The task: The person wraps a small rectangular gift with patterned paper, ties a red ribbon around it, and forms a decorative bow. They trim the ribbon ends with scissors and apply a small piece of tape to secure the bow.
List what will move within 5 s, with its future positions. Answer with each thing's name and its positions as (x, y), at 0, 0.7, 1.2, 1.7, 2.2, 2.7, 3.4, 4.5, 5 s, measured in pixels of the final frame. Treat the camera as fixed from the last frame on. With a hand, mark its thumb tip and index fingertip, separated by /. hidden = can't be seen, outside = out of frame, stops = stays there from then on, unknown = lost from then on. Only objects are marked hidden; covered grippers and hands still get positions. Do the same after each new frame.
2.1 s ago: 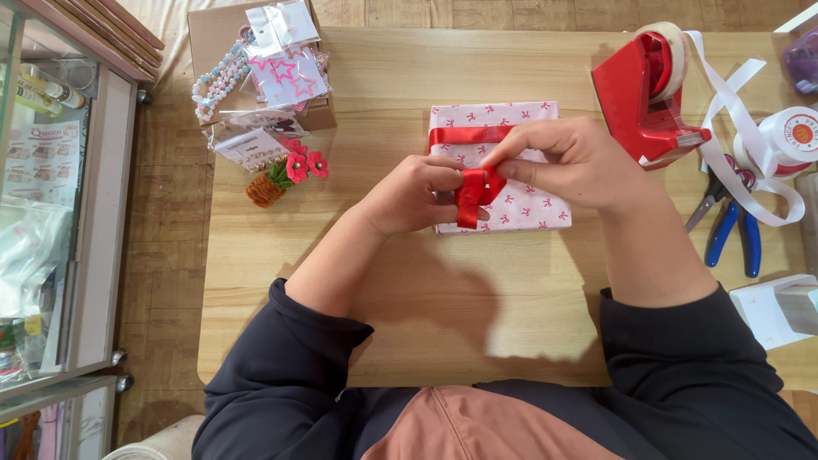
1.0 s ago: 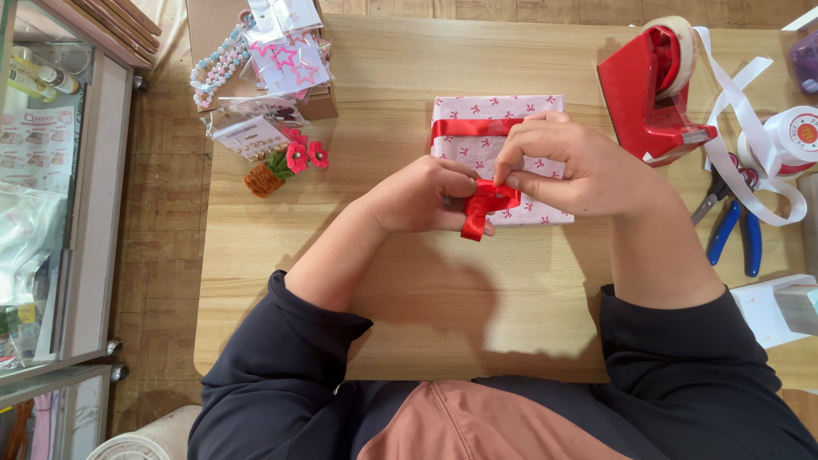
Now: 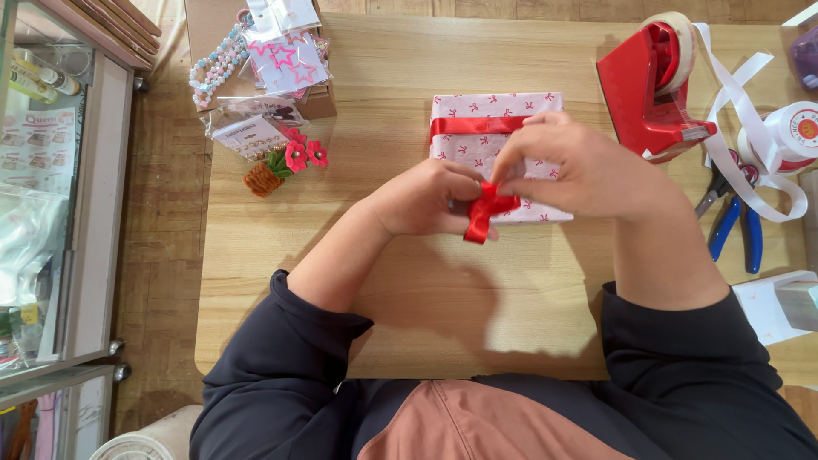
red satin ribbon bow: (487, 208) (466, 158) (470, 163) (474, 168) (476, 171) (476, 166) (493, 190) (492, 203) (489, 211)
left hand: (482, 232)/(481, 202) (474, 178)/(478, 124) (471, 185)/(465, 159) (476, 190)/(469, 163) (471, 189)/(470, 164) (480, 187)/(473, 154) (486, 221)/(492, 180) (487, 241)/(464, 213) (485, 249)/(479, 219)
right hand: (509, 193)/(501, 182) (501, 176)/(492, 169) (496, 192)/(482, 177) (492, 189)/(504, 173) (496, 196)/(508, 168) (493, 177)/(508, 161) (522, 175)/(526, 158) (519, 186)/(509, 151) (512, 191)/(501, 157)

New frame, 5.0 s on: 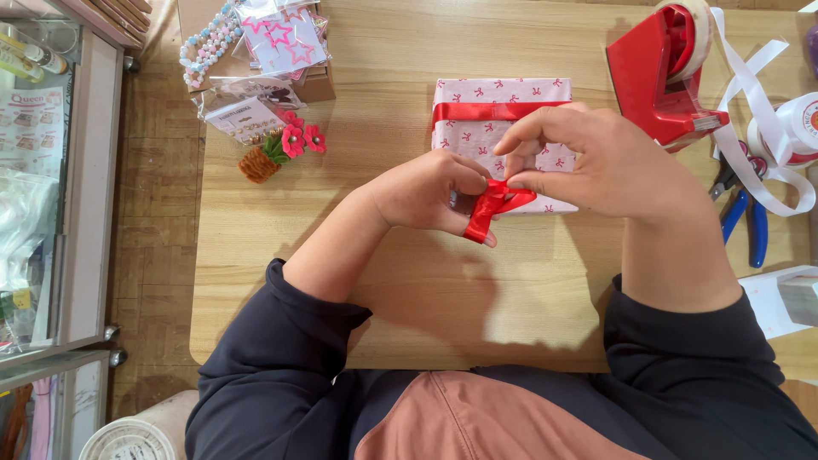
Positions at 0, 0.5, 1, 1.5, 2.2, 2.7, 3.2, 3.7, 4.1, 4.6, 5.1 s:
red satin ribbon bow: (493, 204) (494, 216) (489, 208) (487, 198) (486, 191) (485, 194) (483, 194) (471, 140) (471, 135) (471, 133) (462, 127)
left hand: (488, 244)/(483, 213) (486, 257)/(484, 222) (486, 246)/(488, 211) (487, 239)/(485, 205) (489, 228)/(472, 195) (490, 226)/(482, 195) (493, 224)/(484, 190) (484, 171)/(468, 141) (481, 164)/(471, 130) (481, 163)/(468, 127) (471, 151)/(461, 123)
right hand: (517, 184)/(507, 149) (515, 200)/(499, 172) (510, 199)/(503, 188) (518, 193)/(509, 184) (505, 179)/(506, 169) (506, 185)/(500, 175) (504, 191)/(498, 184) (486, 175)/(496, 153) (491, 164)/(495, 153) (477, 169)/(491, 146) (487, 155)/(492, 156)

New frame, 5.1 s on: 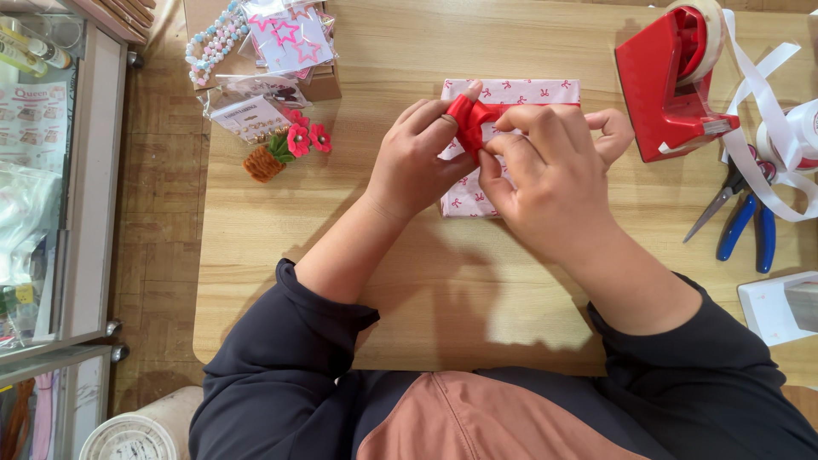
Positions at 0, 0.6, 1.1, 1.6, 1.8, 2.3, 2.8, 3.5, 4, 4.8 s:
red satin ribbon bow: (469, 124) (467, 148) (461, 127) (464, 125) (466, 124) (459, 124) (458, 132) (454, 140) (471, 151) (466, 160)
left hand: (476, 149)/(468, 120) (499, 168)/(487, 101) (482, 153)/(473, 98) (477, 158)/(464, 129) (476, 159)/(462, 132) (474, 148)/(466, 101) (473, 144)/(468, 88) (463, 140)/(459, 76) (477, 154)/(476, 89) (474, 143)/(476, 88)
right hand: (494, 153)/(499, 154) (503, 153)/(512, 135) (489, 181)/(469, 174) (477, 174)/(461, 158) (477, 179)/(467, 160) (473, 189)/(479, 170) (475, 175)/(485, 174) (470, 186)/(459, 152) (482, 150)/(482, 141) (479, 179)/(475, 173)

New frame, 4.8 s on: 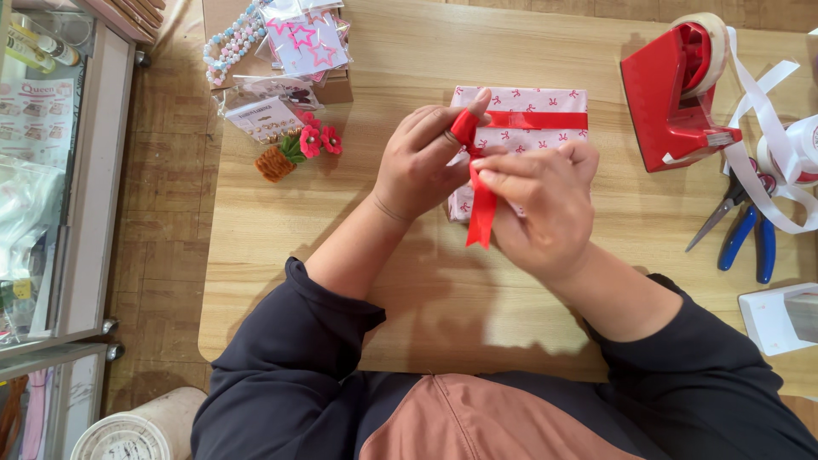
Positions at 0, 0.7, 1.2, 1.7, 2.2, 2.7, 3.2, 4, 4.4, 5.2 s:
red satin ribbon bow: (476, 164) (469, 177) (476, 176) (472, 172) (467, 167) (463, 151) (492, 154) (527, 185) (544, 168) (530, 145)
left hand: (483, 147)/(488, 94) (491, 164)/(498, 113) (499, 175)/(507, 118) (495, 163)/(499, 111) (479, 148)/(492, 99) (479, 144)/(491, 85) (483, 150)/(509, 118) (522, 191)/(530, 173) (494, 172)/(511, 179) (510, 169)/(516, 126)
right hand: (488, 182)/(486, 176) (486, 160)/(475, 163) (495, 158)/(484, 160) (488, 156)/(477, 156) (470, 199)/(465, 190) (471, 176)/(477, 120) (515, 137)/(507, 113) (531, 172)/(526, 141) (563, 156)/(560, 135) (545, 125)/(525, 107)

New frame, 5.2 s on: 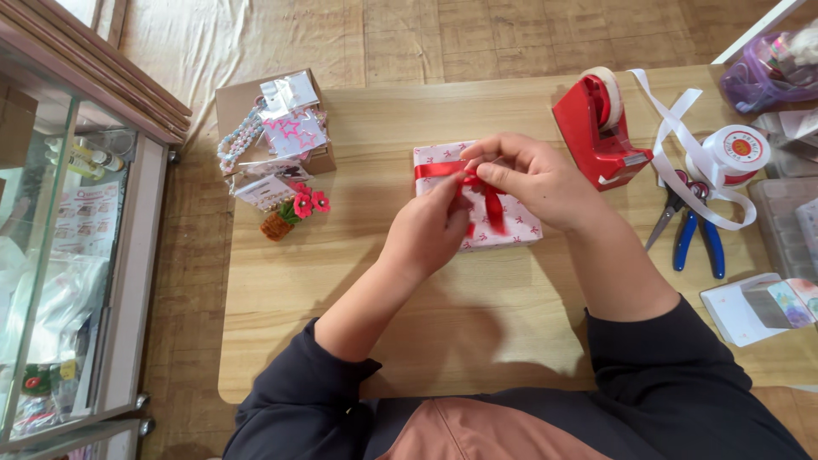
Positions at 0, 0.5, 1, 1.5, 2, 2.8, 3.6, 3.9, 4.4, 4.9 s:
red satin ribbon bow: (477, 187) (488, 182) (516, 168) (495, 153) (494, 162) (479, 158) (473, 172) (469, 171) (479, 167) (493, 161)
left hand: (466, 207)/(465, 173) (479, 215)/(470, 197) (502, 172)/(496, 153) (488, 157)/(486, 146) (483, 151)/(483, 151) (484, 153)/(489, 146) (472, 154)/(458, 120) (447, 138)/(445, 125) (470, 155)/(459, 133) (472, 156)/(479, 152)
right hand: (482, 170)/(466, 158) (496, 163)/(484, 156) (534, 138)/(526, 123) (504, 165)/(503, 168) (516, 158)/(509, 164) (499, 174)/(500, 161) (505, 158)/(505, 140) (497, 177)/(500, 163) (496, 172)/(504, 160) (521, 152)/(517, 134)

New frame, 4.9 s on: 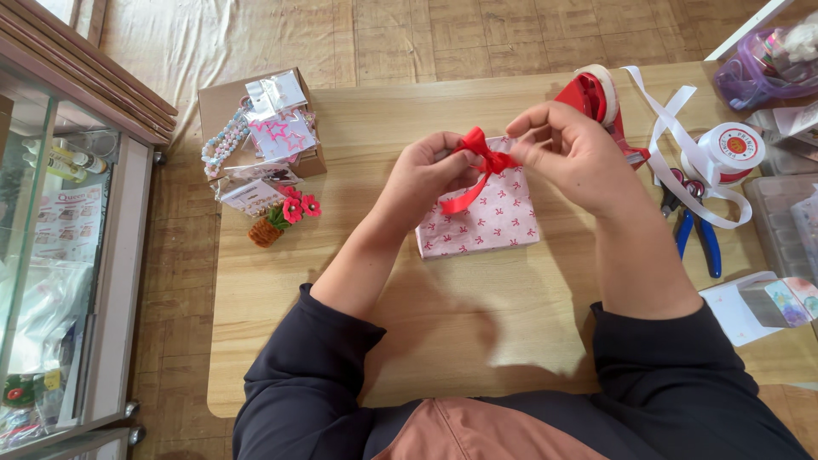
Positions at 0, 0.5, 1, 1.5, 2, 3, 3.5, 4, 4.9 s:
red satin ribbon bow: (487, 160) (473, 151) (474, 154) (475, 149) (484, 155) (480, 152) (477, 151) (476, 166) (481, 180)
left hand: (466, 154)/(473, 150) (482, 156)/(482, 136) (479, 159)/(484, 146) (468, 143)/(473, 164) (466, 141)/(478, 163) (465, 141)/(469, 162) (462, 141)/(464, 160) (467, 154)/(468, 176) (462, 165)/(474, 181)
right hand: (515, 150)/(511, 132) (496, 161)/(501, 143) (496, 156)/(502, 149) (497, 163)/(504, 161) (513, 154)/(509, 151) (491, 177)/(488, 173) (489, 182)/(479, 162) (490, 195)/(480, 190) (505, 196)/(501, 186)

